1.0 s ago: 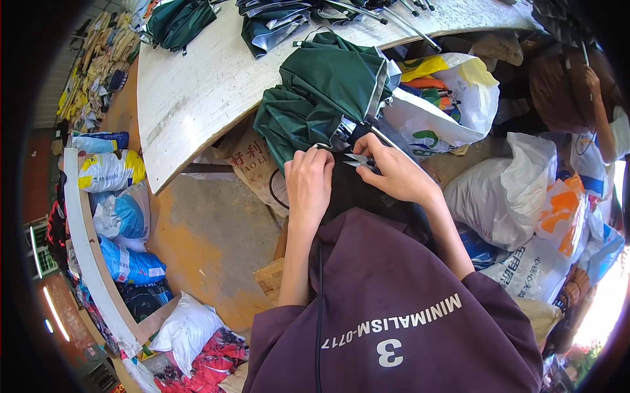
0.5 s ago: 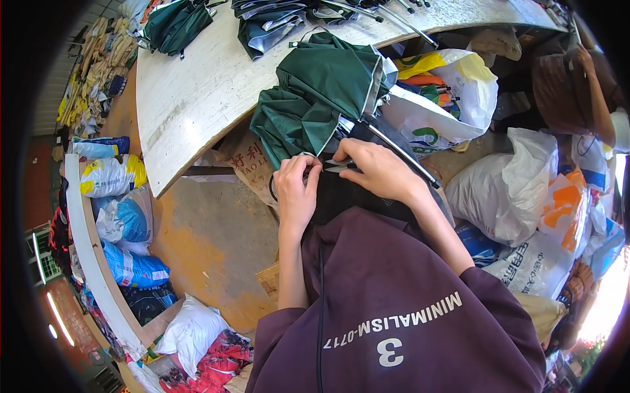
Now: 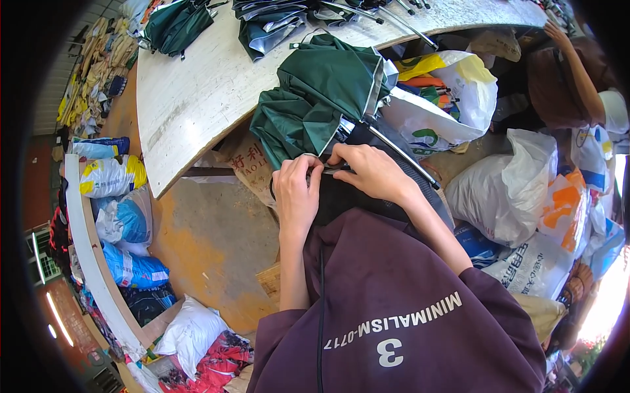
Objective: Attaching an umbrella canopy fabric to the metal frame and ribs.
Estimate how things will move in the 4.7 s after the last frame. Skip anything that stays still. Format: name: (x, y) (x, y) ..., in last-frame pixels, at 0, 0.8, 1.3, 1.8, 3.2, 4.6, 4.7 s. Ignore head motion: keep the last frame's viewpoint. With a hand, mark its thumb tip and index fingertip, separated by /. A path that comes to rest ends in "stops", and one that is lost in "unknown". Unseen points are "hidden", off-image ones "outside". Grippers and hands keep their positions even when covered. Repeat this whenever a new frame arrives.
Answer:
small metal thread snips: (339, 168) (339, 163) hidden hidden hidden (398, 134) (395, 132)
left hand: (320, 169)/(317, 169) (312, 169)/(308, 168) (299, 175)/(296, 174) (255, 179)/(258, 174) (204, 219)/(193, 212) (322, 154)/(323, 138) (325, 154)/(325, 137)
right hand: (341, 175)/(340, 164) (336, 169)/(334, 161) (335, 154)/(321, 143) (327, 165)/(314, 157) (326, 163)/(314, 159) (383, 143)/(373, 146) (380, 143)/(369, 147)

